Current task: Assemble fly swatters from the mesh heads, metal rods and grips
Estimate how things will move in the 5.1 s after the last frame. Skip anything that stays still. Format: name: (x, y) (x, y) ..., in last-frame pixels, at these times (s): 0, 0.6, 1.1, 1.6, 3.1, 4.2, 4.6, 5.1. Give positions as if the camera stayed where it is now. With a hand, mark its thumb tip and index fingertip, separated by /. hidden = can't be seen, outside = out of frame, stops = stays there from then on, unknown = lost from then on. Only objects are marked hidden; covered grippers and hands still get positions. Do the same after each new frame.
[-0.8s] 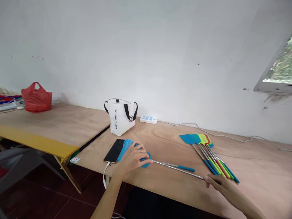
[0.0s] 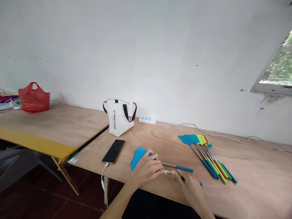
blue fly swatter with telescopic rod: (165, 171) (170, 163) (172, 167) (165, 169) (161, 158) stops
blue fly swatter with telescopic rod: (165, 164) (165, 164) (165, 164) (165, 164) (164, 166) (165, 167) (175, 162) (176, 168)
left hand: (167, 173)/(160, 171) (155, 161)/(147, 162) (156, 164)/(151, 164) (168, 171)/(162, 171) (158, 166)/(158, 163) (159, 164)/(157, 165) (154, 158)/(153, 160) (152, 158)/(151, 160)
right hand: (174, 173)/(173, 177) (195, 168)/(195, 170) (201, 172)/(207, 185) (172, 172)/(171, 173) (180, 169)/(178, 168) (184, 173)/(185, 179) (213, 171)/(210, 169) (212, 177)/(219, 191)

